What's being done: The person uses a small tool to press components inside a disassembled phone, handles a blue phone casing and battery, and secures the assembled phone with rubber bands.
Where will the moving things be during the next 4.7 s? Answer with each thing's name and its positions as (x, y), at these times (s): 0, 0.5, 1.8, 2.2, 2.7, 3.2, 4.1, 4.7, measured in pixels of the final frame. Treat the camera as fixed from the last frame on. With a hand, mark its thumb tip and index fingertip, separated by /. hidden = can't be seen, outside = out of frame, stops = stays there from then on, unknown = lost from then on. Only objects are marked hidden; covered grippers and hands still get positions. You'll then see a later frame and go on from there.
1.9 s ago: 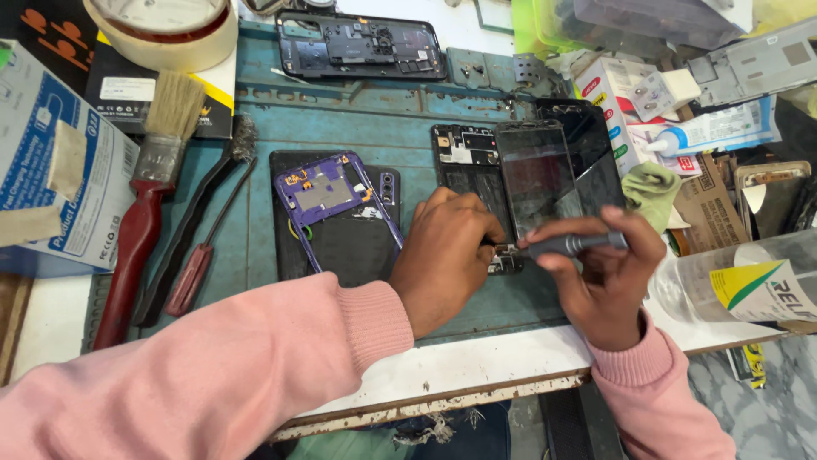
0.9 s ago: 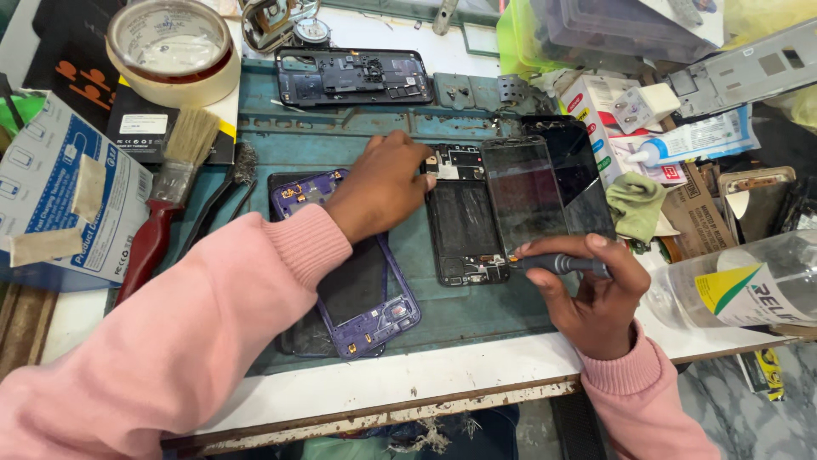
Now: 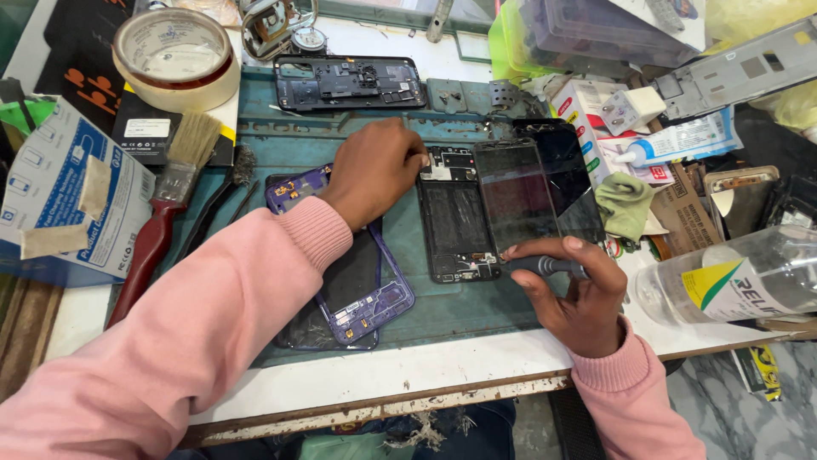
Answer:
gray precision screwdriver: (541, 266) (535, 266) (545, 267) (556, 272) (559, 277) (561, 268) (552, 261) (545, 268)
left hand: (422, 161)/(418, 159) (410, 160)/(408, 158) (397, 104)/(392, 94) (379, 76)/(379, 70) (398, 112)/(392, 53) (419, 141)/(415, 75) (419, 159)/(406, 113) (417, 169)/(411, 122)
right hand: (514, 276)/(566, 241) (513, 272)/(563, 238) (520, 271)/(574, 243) (532, 277)/(592, 253) (534, 282)/(601, 263) (536, 274)/(602, 254) (527, 276)/(579, 242) (522, 284)/(570, 252)

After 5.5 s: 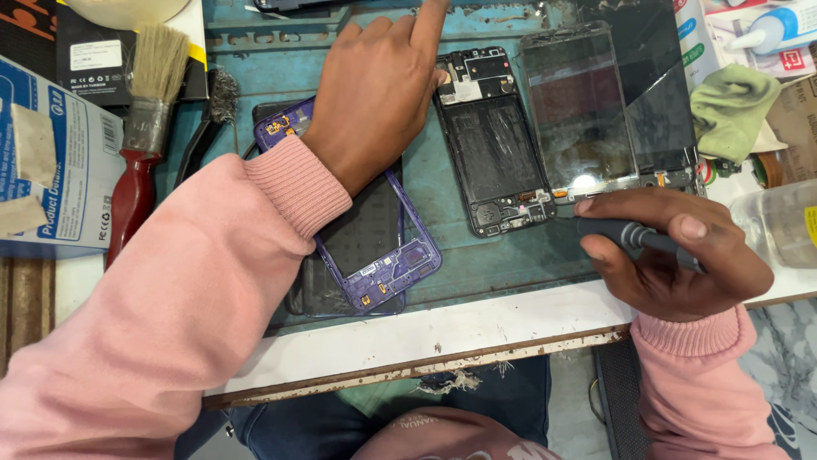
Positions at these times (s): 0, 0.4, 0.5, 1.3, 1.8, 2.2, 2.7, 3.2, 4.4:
gray precision screwdriver: (623, 233) (617, 231) (616, 228) (581, 184) (562, 187) (563, 187) (567, 203) (804, 348) outside
purple phone midframe: (350, 204) (350, 204) (350, 204) (350, 204) (350, 204) (350, 204) (350, 204) (350, 204) (324, 226)
black disassembled phone body: (493, 141) (493, 141) (492, 141) (489, 139) (489, 138) (488, 140) (490, 140) (502, 155) (502, 155)
left hand: (440, 76)/outside (444, 80)/outside (444, 79)/outside (441, 78)/outside (442, 76)/(432, 7) (438, 77)/outside (440, 77)/outside (438, 59)/(414, 41) (261, 306)/(228, 301)
right hand: (581, 241)/(665, 212) (581, 242)/(667, 212) (584, 242)/(669, 211) (588, 190)/(669, 137) (583, 196)/(656, 147) (579, 198)/(654, 147) (577, 207)/(644, 145) (635, 238)/outside (661, 284)/(669, 279)

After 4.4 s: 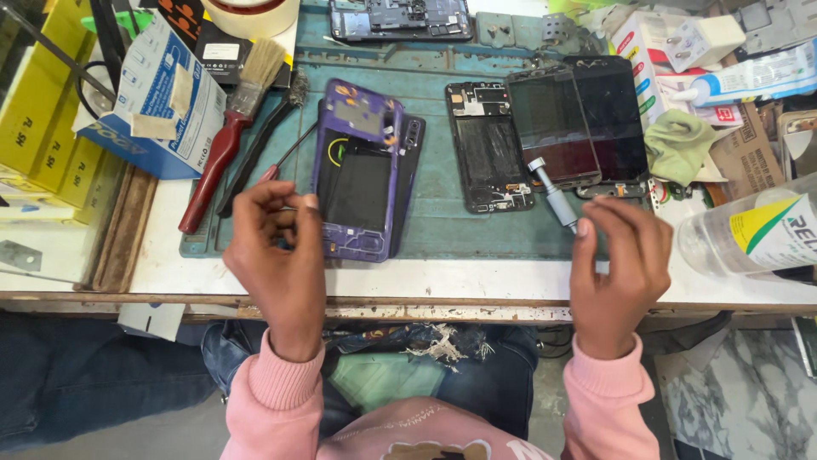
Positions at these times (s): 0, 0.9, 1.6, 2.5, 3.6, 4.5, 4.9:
purple phone midframe: (356, 171) (277, 167) (282, 184) (295, 198) stops
glossy blue phone back cover: (377, 183) (446, 164) (313, 171) (290, 170) (290, 170) (290, 170) (289, 180)
small black phone component: hidden (394, 143) (394, 143) (486, 74) (467, 77) hidden hidden
left hand: (311, 198)/(291, 191) (230, 215)/(219, 206) (282, 207)/(254, 186) (383, 111)/(371, 107) (324, 4)/(313, 6) (355, 259)/(270, 189) (342, 240)/(267, 201)
right hand: (581, 220)/(585, 214) (488, 224)/(502, 222) (416, 177)/(416, 150) (492, 71)/(477, 63) (462, 95)/(457, 77) (463, 43)/(472, 43) (473, 38)/(488, 43)

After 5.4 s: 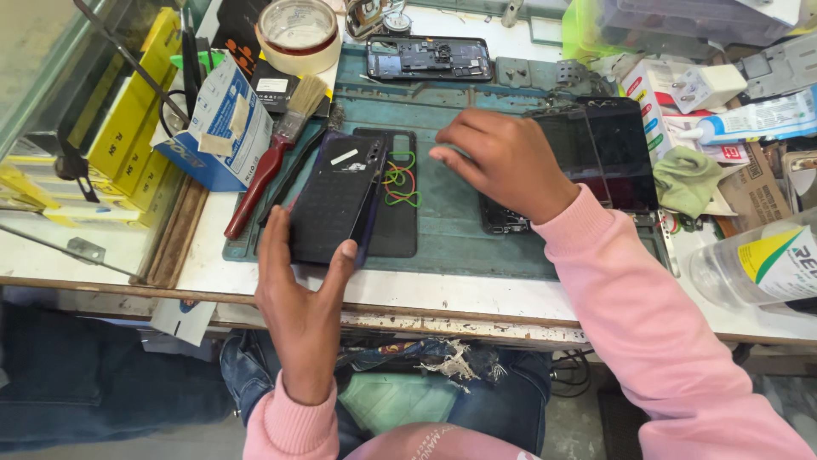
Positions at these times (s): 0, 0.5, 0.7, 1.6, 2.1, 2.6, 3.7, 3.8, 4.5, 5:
purple phone midframe: (342, 202) (342, 202) (342, 202) (346, 205) (323, 177) (487, 125) (654, 111) (657, 114) (658, 115) (571, 131)
glossy blue phone back cover: (336, 199) (372, 170) (378, 162) (454, 156) (422, 173) (407, 193) stops
left hand: (350, 244)/(284, 210) (311, 250)/(298, 213) (313, 250)/(372, 221) (372, 273)/(332, 245) (302, 240)/(293, 238) (469, 231)/(457, 230) (575, 289)/(584, 229) (574, 290)/(578, 235) (581, 308)/(593, 238) (578, 317)/(591, 249)
right hand: (435, 154)/(449, 143) (410, 185)/(411, 133) (404, 197)/(418, 90) (461, 142)/(471, 94) (430, 159)/(441, 111) (489, 168)/(508, 74) (720, 125)/(582, 83) (739, 127)/(581, 89) (744, 134)/(575, 96) (529, 155)/(585, 94)

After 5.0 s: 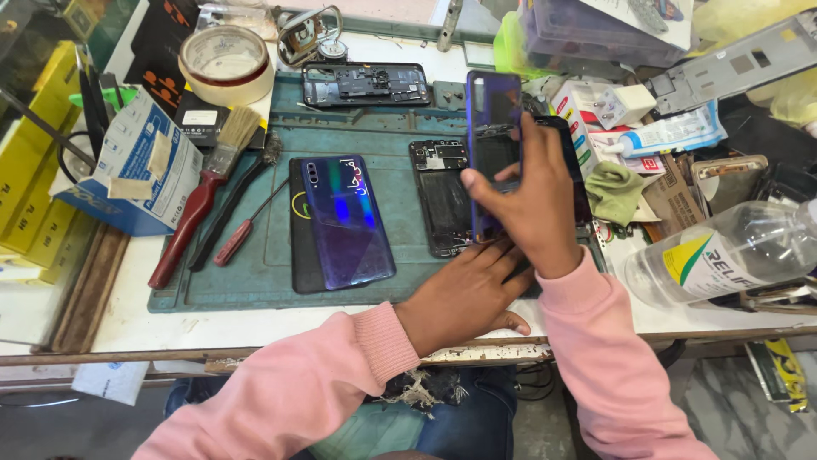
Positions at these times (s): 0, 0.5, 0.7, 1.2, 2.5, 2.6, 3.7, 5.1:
purple phone midframe: (495, 156) (446, 198) (443, 199) (448, 196) (428, 195) stops
black disassembled phone body: (447, 197) (447, 197) (447, 197) (448, 198) (428, 196) stops
left hand: (525, 331)/(531, 263) (492, 316)/(494, 304) (491, 316)/(494, 304) (401, 148)/(404, 132) (382, 162)/(382, 145) (382, 161)/(383, 145) (386, 152)/(383, 144) (400, 189)/(400, 143)
right hand: (461, 179)/(509, 116) (422, 206)/(472, 176) (416, 213)/(455, 159) (425, 211)/(457, 176) (415, 232)/(436, 159) (416, 232)/(438, 159) (454, 265)/(461, 157) (456, 273)/(455, 181)

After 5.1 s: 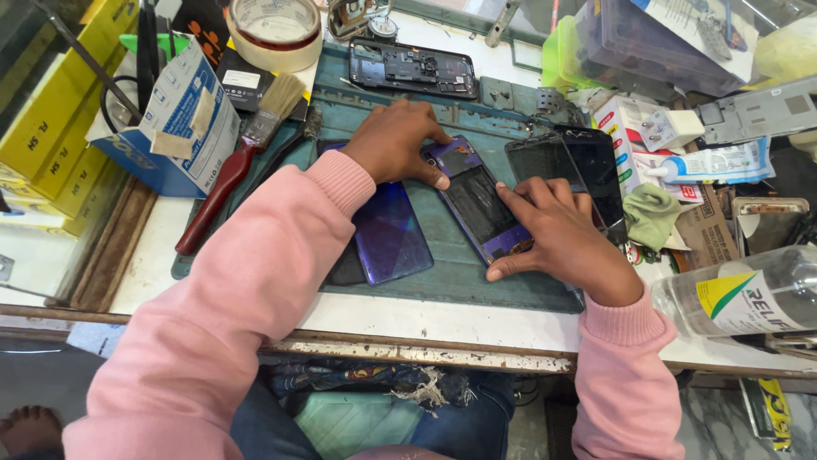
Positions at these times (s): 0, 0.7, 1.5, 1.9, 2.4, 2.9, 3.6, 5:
glossy blue phone back cover: (384, 222) (384, 222) (384, 222) (379, 230) (512, 237) (477, 204) (474, 196) (472, 193)
left hand: (443, 189)/(448, 141) (445, 189)/(475, 148) (440, 194)/(463, 156) (442, 189)/(458, 155) (475, 150)/(456, 143) (466, 146)/(455, 142) (446, 146)/(476, 128) (440, 154)/(461, 112)
right hand: (492, 284)/(501, 189) (496, 220)/(497, 193) (357, 285)/(399, 220) (374, 290)/(403, 202) (514, 320)/(562, 242) (494, 276)/(500, 210) (478, 254)/(486, 210) (463, 246)/(480, 189)

